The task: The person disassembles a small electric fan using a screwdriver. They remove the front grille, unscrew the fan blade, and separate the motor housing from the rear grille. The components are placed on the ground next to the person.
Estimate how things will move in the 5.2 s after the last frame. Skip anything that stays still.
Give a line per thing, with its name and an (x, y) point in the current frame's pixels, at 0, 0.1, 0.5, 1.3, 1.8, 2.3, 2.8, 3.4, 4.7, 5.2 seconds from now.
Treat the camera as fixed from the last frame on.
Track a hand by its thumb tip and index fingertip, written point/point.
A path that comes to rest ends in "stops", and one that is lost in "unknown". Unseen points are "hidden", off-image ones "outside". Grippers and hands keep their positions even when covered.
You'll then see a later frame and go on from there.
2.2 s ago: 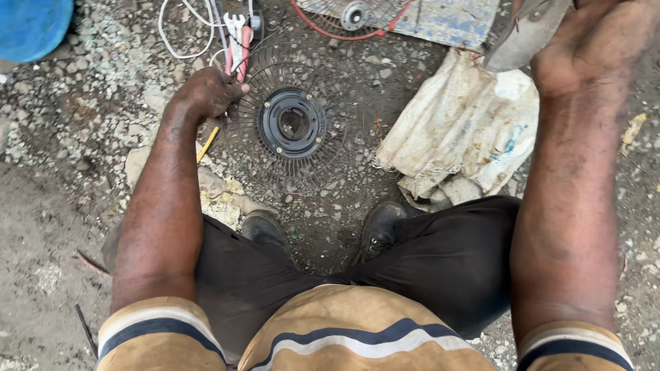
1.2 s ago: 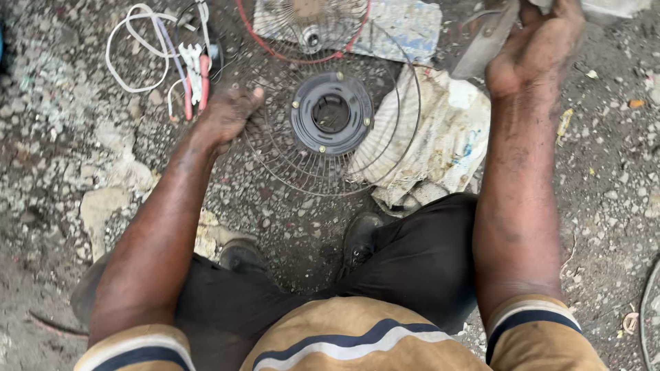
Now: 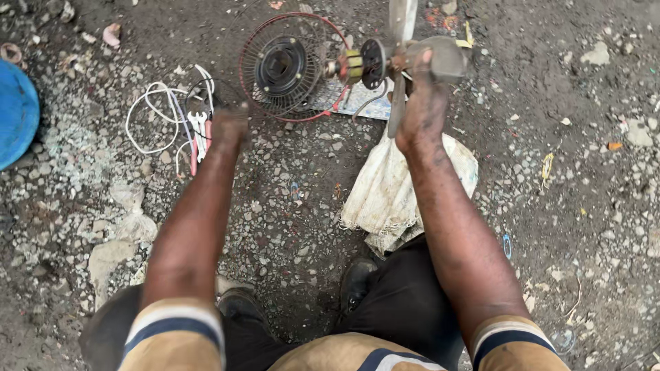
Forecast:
grey four-blade fan propeller: (410, 60) (393, 66) (309, 107) (285, 141) (298, 132) (311, 134) (314, 132) (289, 130) (382, 91) (365, 100)
motor rotor with yellow core and end cap: (359, 65) (342, 72) (251, 127) (263, 163) (267, 161) (268, 161) (266, 168) (267, 178) (224, 163) (249, 203)
left hand: (252, 96)/(248, 107) (262, 94)/(244, 84) (266, 146)/(248, 109) (244, 175)/(237, 166) (248, 180)/(240, 168) (250, 181)/(245, 171) (241, 194)/(248, 180) (251, 202)/(254, 199) (242, 189)/(239, 162) (250, 235)/(235, 194)
right hand: (428, 57)/(419, 48) (405, 62)/(398, 52) (305, 133)/(309, 92) (259, 174)/(273, 133) (283, 143)/(289, 131) (293, 141)/(300, 138) (303, 150)/(309, 144) (295, 156)/(295, 143) (379, 93)/(383, 84) (274, 234)/(246, 161)

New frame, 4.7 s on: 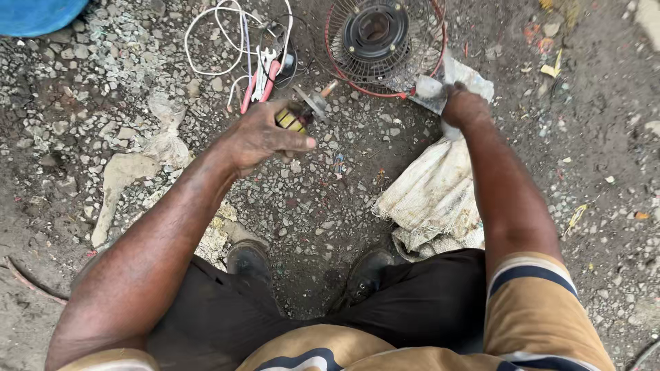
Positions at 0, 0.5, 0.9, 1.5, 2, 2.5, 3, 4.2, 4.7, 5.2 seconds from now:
motor rotor with yellow core and end cap: (299, 112) (318, 166) (330, 171) (338, 173) (340, 164) (354, 154) (361, 146) (357, 158) (356, 33) (364, 45)
left hand: (315, 146)/(307, 116) (318, 197)/(309, 150) (332, 197)/(339, 144) (326, 154)/(327, 142) (313, 151)/(324, 128) (321, 162)/(333, 123) (330, 164)/(317, 88) (349, 180)/(357, 146) (361, 55)/(351, 28) (358, 53)/(361, 21)
right hand: (448, 92)/(454, 84) (339, 203)/(336, 119) (336, 207)/(359, 132) (334, 204)/(362, 134) (333, 193)/(362, 128) (352, 181)/(380, 118) (361, 176)/(380, 114) (349, 182)/(367, 129) (348, 221)/(346, 175) (343, 232)/(335, 190)

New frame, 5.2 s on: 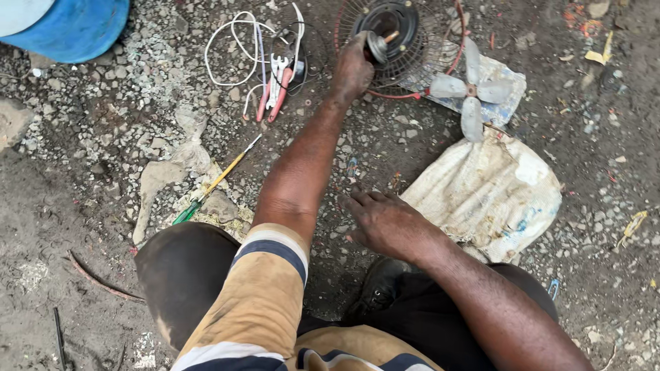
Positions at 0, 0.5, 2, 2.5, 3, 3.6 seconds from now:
screwdriver with green handle and yellow shaft: (212, 187) (212, 187) (239, 140) (285, 103) stops
white power cord: (237, 49) (235, 48) (258, 86) stops
left hand: (370, 54)/(373, 21) (308, 64)/(269, 32) (246, 122)/(242, 125) (406, 207)/(403, 206) (386, 169)/(387, 166) (310, 233)/(304, 206)
right hand: (351, 239)/(343, 196) (347, 243)/(343, 202) (325, 242)/(318, 227) (339, 260)/(335, 220) (347, 269)/(343, 227) (341, 287)/(335, 243)

